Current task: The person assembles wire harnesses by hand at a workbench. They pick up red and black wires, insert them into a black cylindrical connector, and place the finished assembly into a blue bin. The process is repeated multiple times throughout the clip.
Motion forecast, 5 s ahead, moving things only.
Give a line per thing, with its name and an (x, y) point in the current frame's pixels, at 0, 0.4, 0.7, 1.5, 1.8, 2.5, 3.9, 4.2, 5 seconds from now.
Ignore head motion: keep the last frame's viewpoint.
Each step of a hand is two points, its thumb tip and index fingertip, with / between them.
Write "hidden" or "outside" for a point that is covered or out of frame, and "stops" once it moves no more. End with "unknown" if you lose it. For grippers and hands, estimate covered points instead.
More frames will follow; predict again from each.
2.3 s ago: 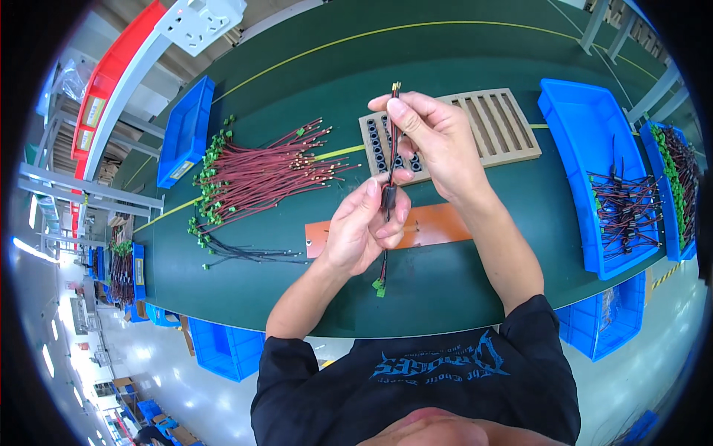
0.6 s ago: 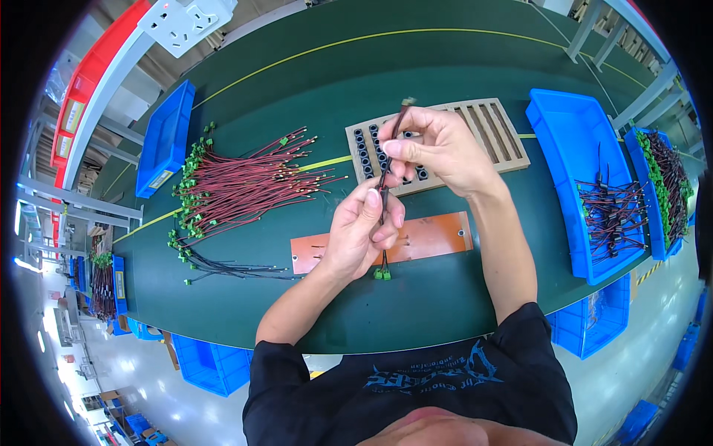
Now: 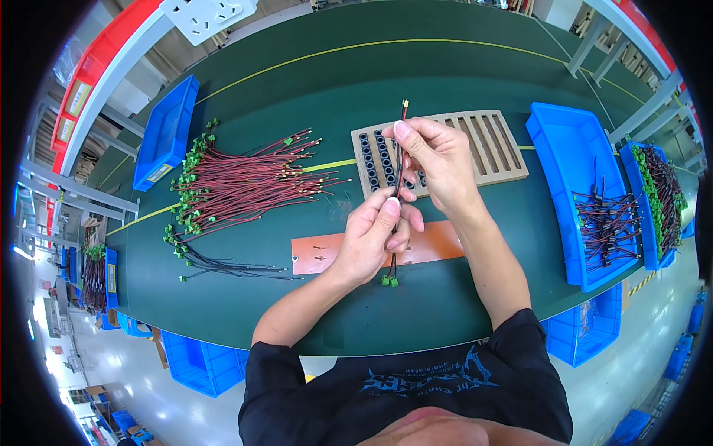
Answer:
red and black wire harness with black core and green plugs: (396, 197) (399, 203) (411, 195) (638, 182) hidden hidden hidden hidden hidden
black cylindrical ferrite core: (435, 182) (435, 182) (435, 182) (435, 182) (435, 182) (435, 182) (424, 182) (443, 171) (444, 170)
left hand: (391, 198)/(412, 198) (389, 194)/(414, 195) (407, 205)/(426, 210) (423, 285)/(437, 278) (426, 283)/(435, 276) (421, 281)/(431, 275) (222, 226)/(224, 218) (221, 234)/(226, 222) (202, 256)/(202, 252)
right hand: (396, 127)/(386, 138) (398, 127)/(390, 143) (411, 115)/(402, 130) (647, 166)/(635, 173) (620, 185)/(626, 202) (600, 190)/(611, 196) (434, 176)/(437, 169) (443, 162)/(445, 157) (443, 161)/(445, 157)

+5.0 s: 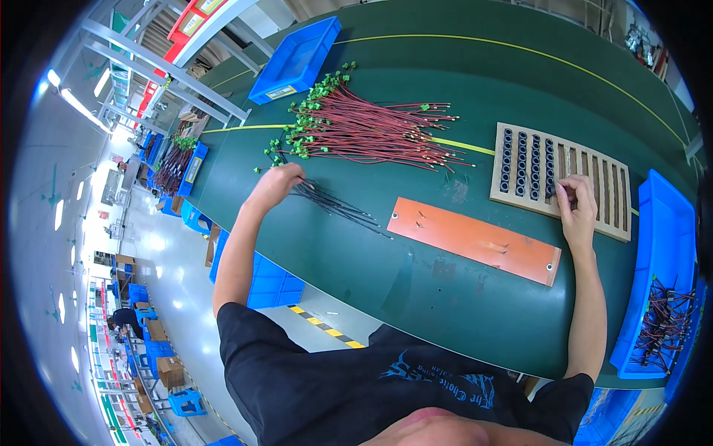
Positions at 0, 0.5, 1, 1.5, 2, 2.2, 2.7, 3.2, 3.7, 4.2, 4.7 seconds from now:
pair of red and black wires with green plugs: (299, 176) (229, 141) (227, 120) (387, 157) (472, 224) (477, 220) (492, 214) (487, 218) (475, 212) (500, 207) (510, 226)
black cylindrical ferrite core: (568, 193) (571, 188) (573, 180) (571, 181) (551, 196) (545, 195) (560, 189) (555, 194) (523, 201) (590, 176) (477, 226)
left hand: (298, 180)/(301, 176) (222, 136)/(224, 130) (206, 100)/(217, 90) (387, 148)/(389, 153) (491, 228)/(489, 235) (499, 224)/(501, 231) (510, 215)/(509, 230) (508, 215)/(505, 234) (509, 210)/(509, 221) (468, 218)/(468, 228) (450, 231)/(454, 228)
right hand: (561, 187)/(564, 184) (569, 184)/(569, 178) (573, 181)/(571, 173) (578, 175)/(561, 172) (552, 190)/(530, 190) (553, 188)/(527, 186) (572, 173)/(549, 182) (562, 176)/(544, 194) (536, 192)/(522, 169) (601, 175)/(587, 154) (494, 226)/(479, 210)

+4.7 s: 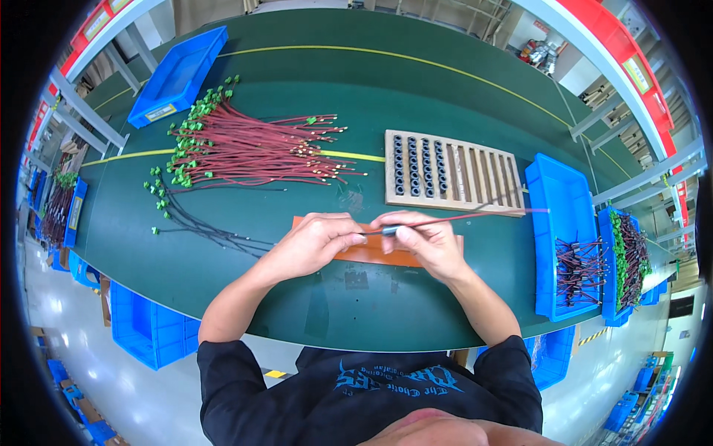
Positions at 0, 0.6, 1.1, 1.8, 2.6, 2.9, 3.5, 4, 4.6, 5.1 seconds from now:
pair of red and black wires with green plugs: (418, 225) (394, 226) (400, 235) (401, 233) (405, 241) (404, 242) (406, 246) (408, 246) (406, 244) (383, 220)
black cylindrical ferrite core: (390, 231) (372, 230) (368, 230) (369, 232) (368, 234) stops
left hand: (359, 241)/(361, 236) (314, 235)/(320, 219) (308, 238)/(312, 212) (310, 246)/(316, 217) (308, 246)/(313, 217) (311, 246)/(316, 216) (311, 230)/(326, 214) (306, 231)/(315, 212) (308, 235)/(315, 215) (309, 230)/(324, 220)
right hand: (403, 228)/(385, 215) (382, 227)/(364, 216) (375, 231)/(360, 220) (378, 230)/(361, 225) (377, 235)/(359, 231) (377, 234)/(360, 230) (374, 235)/(357, 232) (373, 236)/(356, 230) (372, 234)/(358, 231) (361, 237)/(354, 234)

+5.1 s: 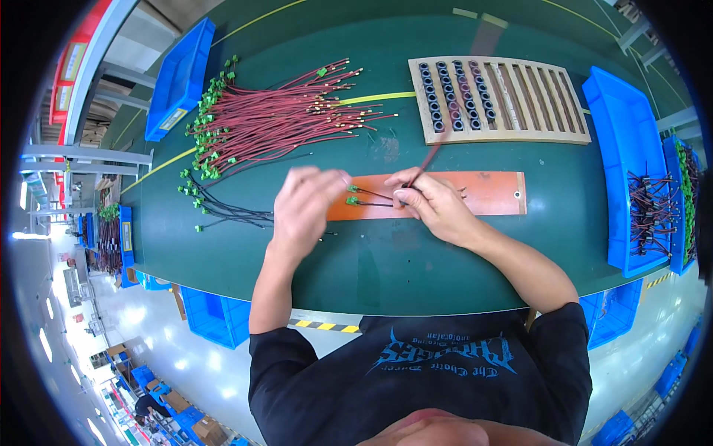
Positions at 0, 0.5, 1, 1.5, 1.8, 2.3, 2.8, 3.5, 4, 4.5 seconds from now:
pair of red and black wires with green plugs: (423, 165) (378, 161) (418, 173) (432, 166) (432, 166) (432, 165) (433, 169) (432, 172) (431, 174) (436, 179)
black cylindrical ferrite core: (405, 187) (418, 185) (431, 182) (443, 179) (447, 176) (447, 174) stops
left hand: (339, 194)/(351, 180) (318, 151)/(323, 124) (397, 164)/(400, 151) (397, 164)/(401, 153) (400, 163)/(405, 152) (401, 165)/(407, 154) (406, 170)/(408, 159) (416, 181)/(411, 177) (418, 182)/(410, 180) (423, 190)/(415, 190)
right hand: (400, 189)/(393, 186) (395, 185)/(393, 184) (403, 191)/(400, 187) (447, 183)/(449, 170) (454, 174)/(452, 166) (454, 173)/(456, 166) (455, 170)/(461, 170) (457, 170)/(465, 170) stops

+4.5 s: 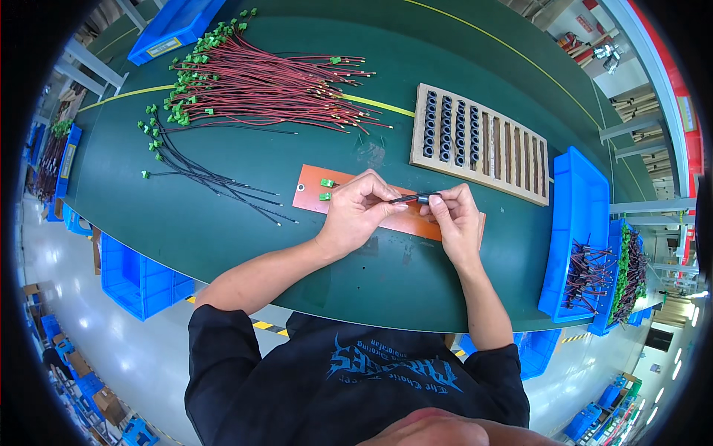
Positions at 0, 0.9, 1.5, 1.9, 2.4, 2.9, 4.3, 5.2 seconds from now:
black cylindrical ferrite core: (426, 198) (420, 201) (417, 199) (418, 199) (416, 198) (419, 201) (416, 198) (407, 202)
right hand: (433, 198)/(439, 200) (427, 203)/(436, 200) (426, 201)/(434, 199) (428, 198)/(435, 199) (420, 210)/(429, 191) (425, 204)/(432, 197) (423, 208)/(431, 195) (421, 207)/(422, 196)

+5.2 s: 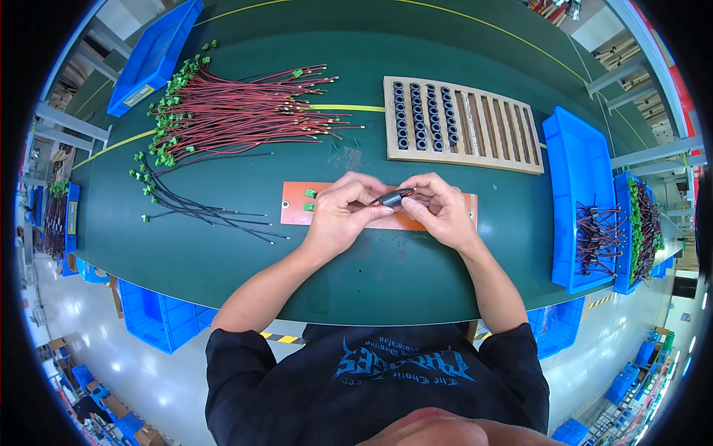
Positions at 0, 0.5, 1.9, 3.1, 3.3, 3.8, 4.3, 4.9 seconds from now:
pair of red and black wires with green plugs: (390, 198) (390, 201) (384, 210) (402, 205) (412, 200) stops
left hand: (384, 209)/(373, 208) (384, 211)/(373, 213) (385, 223)/(374, 216) (399, 211)/(401, 208) (402, 205)/(403, 205) stops
right hand: (406, 201)/(406, 189) (407, 200)/(406, 191) (431, 194)/(429, 194) (425, 200)/(413, 198) (426, 200)/(414, 201) (425, 204)/(414, 207) (428, 199)/(423, 205) (428, 198)/(421, 201)

